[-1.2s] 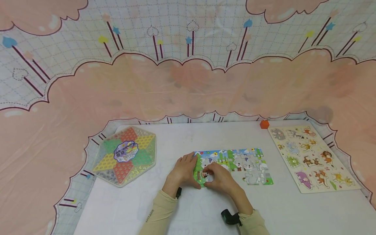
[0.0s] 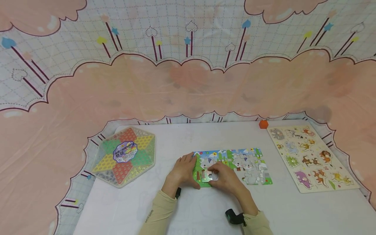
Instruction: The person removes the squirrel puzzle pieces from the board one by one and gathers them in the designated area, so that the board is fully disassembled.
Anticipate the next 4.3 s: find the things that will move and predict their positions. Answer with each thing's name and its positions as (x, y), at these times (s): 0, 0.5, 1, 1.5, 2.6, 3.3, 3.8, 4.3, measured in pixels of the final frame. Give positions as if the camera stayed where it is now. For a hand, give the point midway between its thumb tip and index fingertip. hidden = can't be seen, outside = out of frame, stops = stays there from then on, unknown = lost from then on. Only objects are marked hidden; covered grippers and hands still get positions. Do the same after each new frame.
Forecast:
squirrel jigsaw puzzle piece: (205, 176) (210, 176) (217, 174) (224, 174) (235, 174) (238, 175) stops
right hand: (204, 177) (208, 176) (215, 176) (223, 175) (233, 175) (235, 177) stops

